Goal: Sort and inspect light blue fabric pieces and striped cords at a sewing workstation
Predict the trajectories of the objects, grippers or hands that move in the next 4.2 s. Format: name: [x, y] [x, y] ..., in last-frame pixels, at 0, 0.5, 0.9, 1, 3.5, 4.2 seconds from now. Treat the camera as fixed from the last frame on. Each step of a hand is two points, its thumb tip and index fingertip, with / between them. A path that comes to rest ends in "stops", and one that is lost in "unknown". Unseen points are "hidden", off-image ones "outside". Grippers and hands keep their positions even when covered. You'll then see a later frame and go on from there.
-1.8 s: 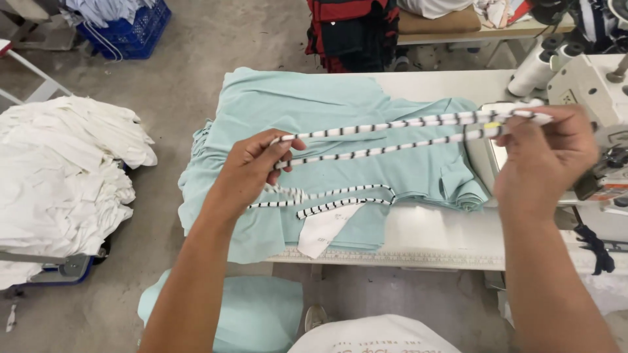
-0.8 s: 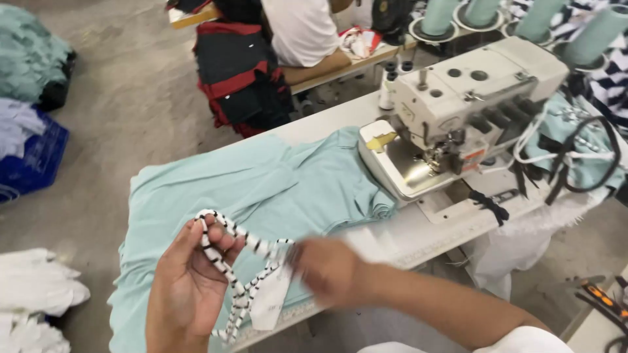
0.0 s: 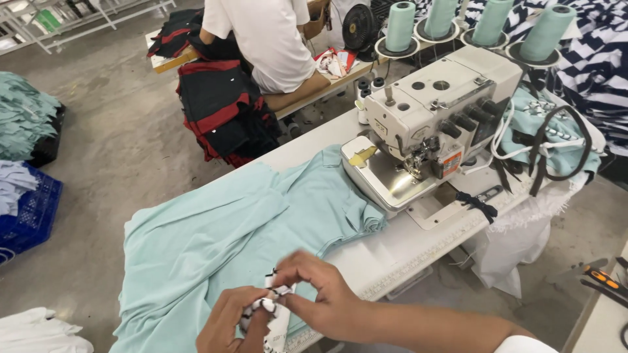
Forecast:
black-and-white striped cord: [265, 306] [268, 306] [272, 311] [275, 309] [209, 341] [209, 341]
left hand: [265, 308]/[270, 294] [261, 305]/[262, 287] [264, 302]/[264, 283] [266, 301]/[269, 283] outside outside
right hand: [282, 297]/[276, 280] [287, 290]/[285, 285] [286, 326]/[267, 296] [283, 319]/[267, 298] [228, 337]/[216, 329] outside

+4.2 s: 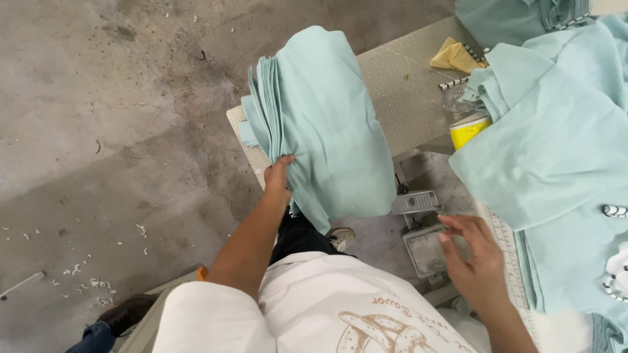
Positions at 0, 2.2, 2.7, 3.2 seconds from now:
stack of light blue fabric pieces: [322, 126] [319, 195] [313, 117] [315, 116]

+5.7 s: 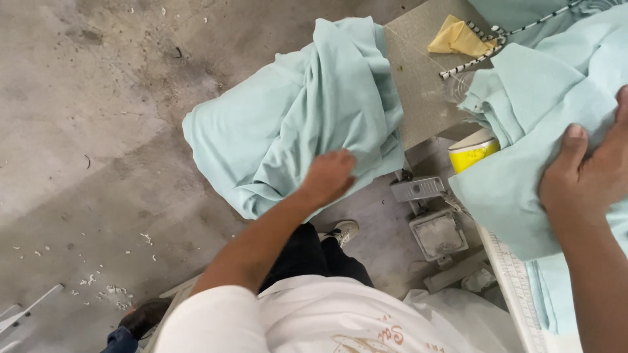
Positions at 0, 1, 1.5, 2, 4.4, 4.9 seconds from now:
left hand: [354, 177]/[351, 165] [374, 174]/[374, 177] [393, 161]/[388, 157] [379, 157]/[382, 160] [191, 138]/[176, 121] [324, 184]/[327, 173]

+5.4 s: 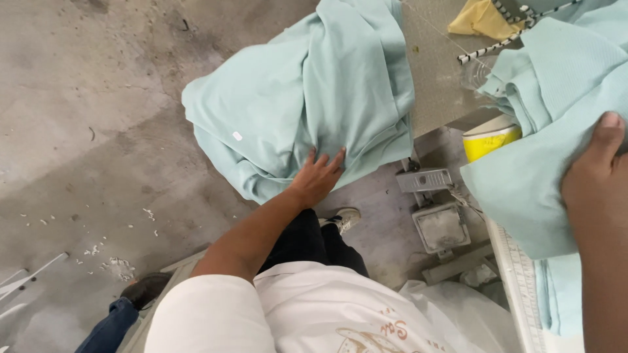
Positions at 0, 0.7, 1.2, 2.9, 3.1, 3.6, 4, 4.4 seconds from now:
stack of light blue fabric pieces: [304, 100] [304, 100] [304, 100] [314, 107] [326, 116] [423, 287] outside outside
left hand: [330, 178]/[339, 169] [343, 185]/[361, 161] [345, 185]/[361, 161] [259, 166]/[256, 161] [271, 167]/[291, 155] outside/[436, 339] outside outside
right hand: [611, 117]/[606, 140] [616, 118]/[613, 121] [617, 116]/[610, 131] outside [502, 224]/[523, 203] [424, 284]/[398, 271] outside outside

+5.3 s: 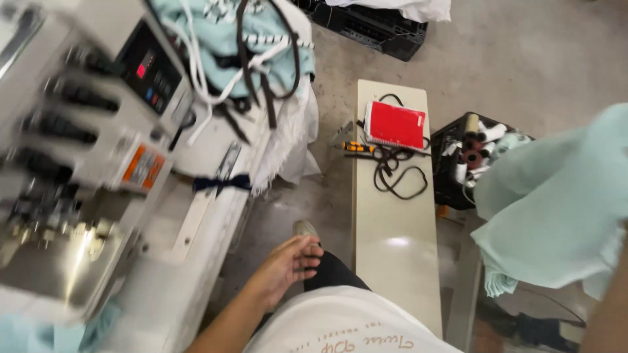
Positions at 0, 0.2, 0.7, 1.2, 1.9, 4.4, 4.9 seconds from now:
stack of light blue fabric pieces: [473, 163] [491, 136] [401, 138] [402, 137] [402, 137] hidden hidden
left hand: [307, 237]/[319, 240] [309, 214]/[317, 217] [303, 196]/[303, 199] [300, 196]/[299, 199] [285, 214]/[282, 216] outside outside

